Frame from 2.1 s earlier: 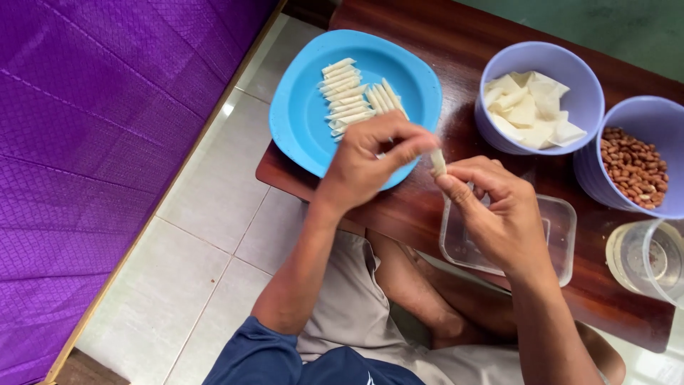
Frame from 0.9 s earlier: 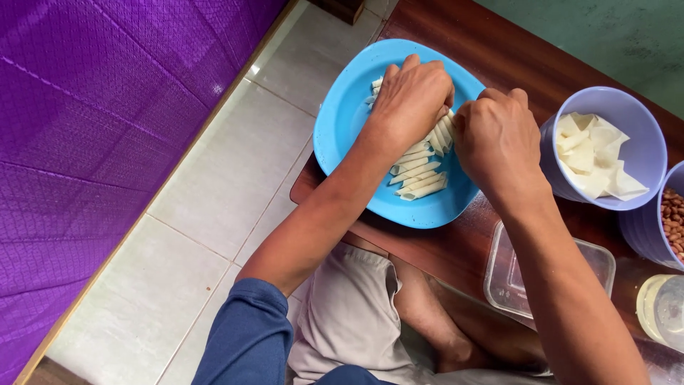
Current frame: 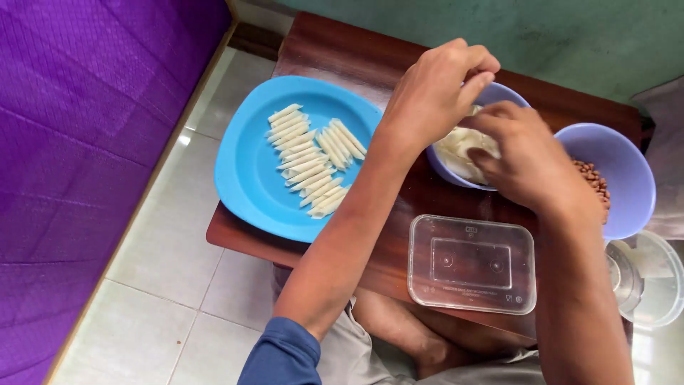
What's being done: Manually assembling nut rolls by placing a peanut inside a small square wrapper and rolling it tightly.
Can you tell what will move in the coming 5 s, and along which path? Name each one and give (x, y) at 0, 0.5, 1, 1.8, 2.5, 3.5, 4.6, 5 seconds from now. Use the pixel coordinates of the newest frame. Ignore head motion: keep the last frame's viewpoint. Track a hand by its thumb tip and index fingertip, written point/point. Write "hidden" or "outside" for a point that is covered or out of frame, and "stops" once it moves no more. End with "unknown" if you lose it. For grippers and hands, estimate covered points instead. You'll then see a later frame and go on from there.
thin white pastry wrapper: hidden (528, 106) (521, 143) (519, 133) (512, 145) (502, 140) (506, 151) (510, 150)
left hand: (484, 78)/(487, 74) (530, 129)/(536, 85) (517, 135)/(540, 76) (504, 122)/(518, 75) (514, 135)/(521, 123) (509, 121)/(515, 118) (515, 134)/(515, 130) (520, 138)/(521, 135)
right hand: (478, 161)/(464, 127) (535, 127)/(543, 103) (533, 137)/(534, 122) (548, 131)/(553, 109) (533, 141)/(533, 128) (512, 158)/(510, 151) (519, 137)/(528, 120) (527, 128)/(527, 122)

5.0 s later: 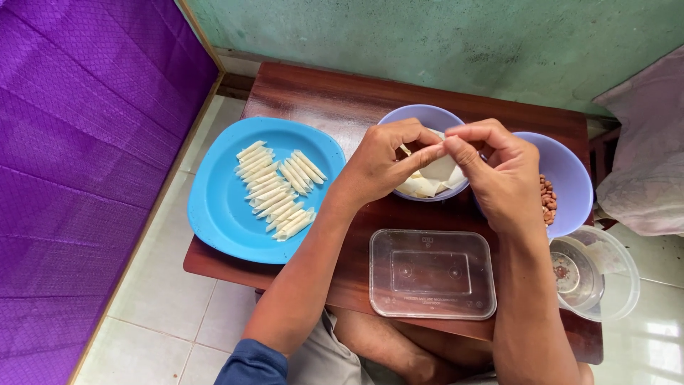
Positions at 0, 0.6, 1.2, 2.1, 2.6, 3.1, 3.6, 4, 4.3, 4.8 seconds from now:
thin white pastry wrapper: (438, 160) (435, 140) (446, 141) (439, 197) (438, 215) (429, 263) (421, 277) (419, 274) (425, 262) (449, 276)
left hand: (442, 149)/(444, 146) (439, 146)/(442, 125) (431, 136)/(442, 116) (366, 204)/(365, 192) (354, 225)/(349, 213) (423, 277)/(415, 243) (426, 284)/(412, 286) (418, 276)/(401, 285) (411, 275)/(392, 285) (396, 252)/(396, 229)
right hand: (450, 140)/(451, 136) (459, 144)/(458, 138) (472, 144)/(468, 146) (453, 198)/(432, 191) (447, 217)/(430, 210) (444, 266)/(461, 239) (434, 275)/(432, 273) (432, 268)/(433, 272) (432, 260)/(435, 265) (462, 273)/(467, 261)

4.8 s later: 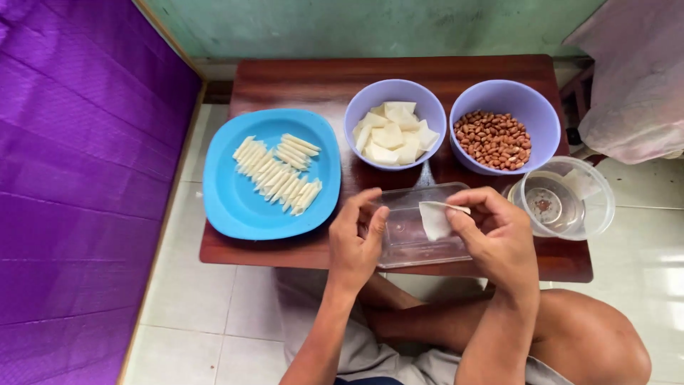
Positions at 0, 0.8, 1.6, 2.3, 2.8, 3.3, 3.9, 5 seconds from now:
left hand: (386, 209)/(382, 190) (391, 167)/(381, 153) (457, 128)/(463, 115) (468, 133)/(475, 120) (426, 240)/(425, 225) (422, 244)/(423, 235) (420, 234)/(417, 232) (422, 214)/(437, 204)
right hand: (448, 215)/(451, 203) (495, 166)/(489, 153) (514, 126)/(486, 118) (503, 131)/(488, 121) (444, 226)/(437, 223) (461, 221)/(456, 214) (453, 223)/(450, 216) (443, 230)/(437, 231)

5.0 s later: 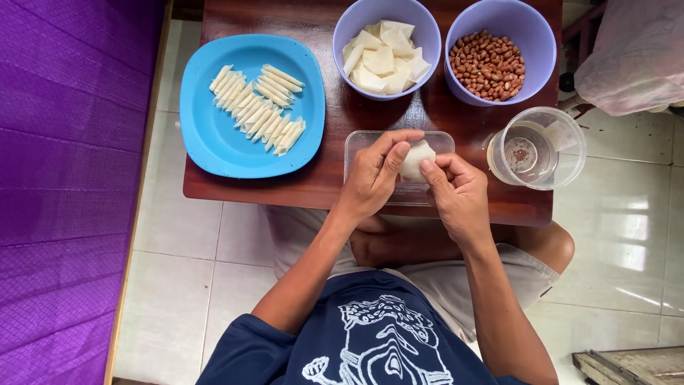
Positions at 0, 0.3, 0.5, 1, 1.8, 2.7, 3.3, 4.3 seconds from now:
thin white pastry wrapper: (417, 159) (413, 156) (412, 158) (408, 175) (405, 164) (405, 169) (412, 152) (410, 160)
left hand: (406, 143)/(423, 133) (417, 159)/(413, 141) (410, 154)/(405, 159) (413, 164)/(420, 160) (395, 160)/(402, 153) (394, 164)/(401, 159) (398, 157)/(400, 145) (405, 155)/(398, 150)
right hand: (427, 162)/(421, 163) (422, 162)/(414, 165) (420, 160)/(412, 163) (413, 165)/(406, 166) (415, 164)/(412, 156) (412, 163)/(410, 150) (444, 143)/(424, 142) (456, 149)/(449, 134)

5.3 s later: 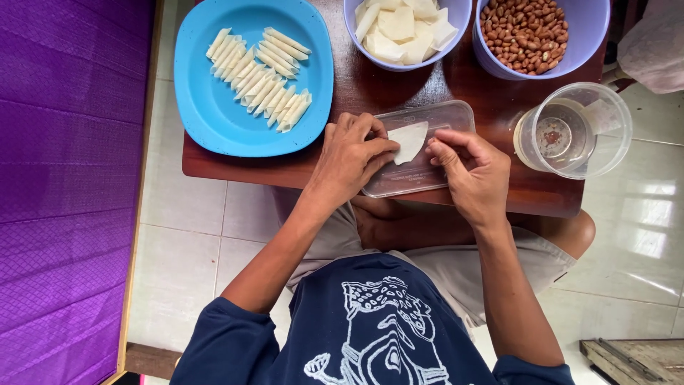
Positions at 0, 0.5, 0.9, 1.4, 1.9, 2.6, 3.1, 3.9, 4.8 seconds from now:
thin white pastry wrapper: (408, 141) (409, 136) (407, 136) (406, 136) (407, 135) (411, 134) (416, 134) stops
left hand: (395, 154)/(393, 150) (401, 156)/(398, 155) (401, 154)/(397, 154) (400, 157)/(396, 156) (404, 158)/(401, 155) (405, 156)/(403, 153) (409, 155)/(405, 151) (412, 148)/(410, 141) (413, 145)/(409, 137)
right hand: (431, 145)/(436, 132) (404, 157)/(405, 153) (411, 157)/(411, 148) (408, 157)/(408, 153) (411, 152)/(409, 151) (412, 151)/(413, 150) (415, 151)/(414, 150) (417, 147)/(419, 146) (419, 143)/(422, 139)

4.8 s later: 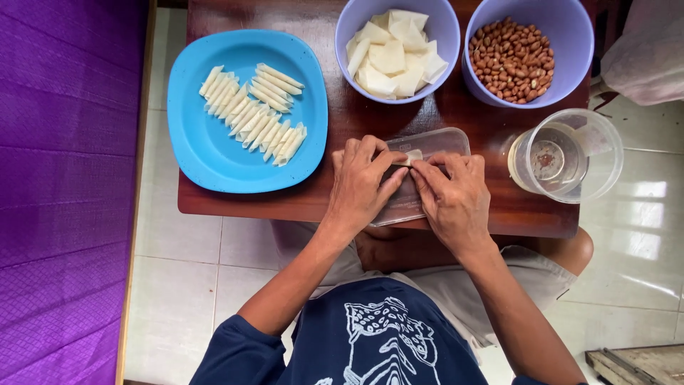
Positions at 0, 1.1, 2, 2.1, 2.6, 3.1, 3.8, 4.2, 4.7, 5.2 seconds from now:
thin white pastry wrapper: (413, 157) (448, 157) (433, 162) (434, 169) (444, 183) (449, 176) (439, 175) (433, 166) (429, 181) (403, 152)
left hand: (405, 170)/(401, 162) (450, 173)/(443, 158) (439, 177)/(429, 158) (442, 186)/(434, 156) (448, 210)/(450, 174) (449, 163)/(455, 159) (440, 190)/(446, 173) (439, 181)/(435, 167) (427, 167)/(432, 163) (370, 160)/(377, 163)
right hand: (412, 168)/(414, 164) (448, 163)/(432, 177) (434, 172)/(425, 166) (435, 178)/(423, 177) (439, 193)/(426, 198) (449, 176)/(433, 192) (443, 178)/(435, 196) (442, 181)/(432, 178) (428, 190)/(421, 191) (400, 160)/(391, 161)

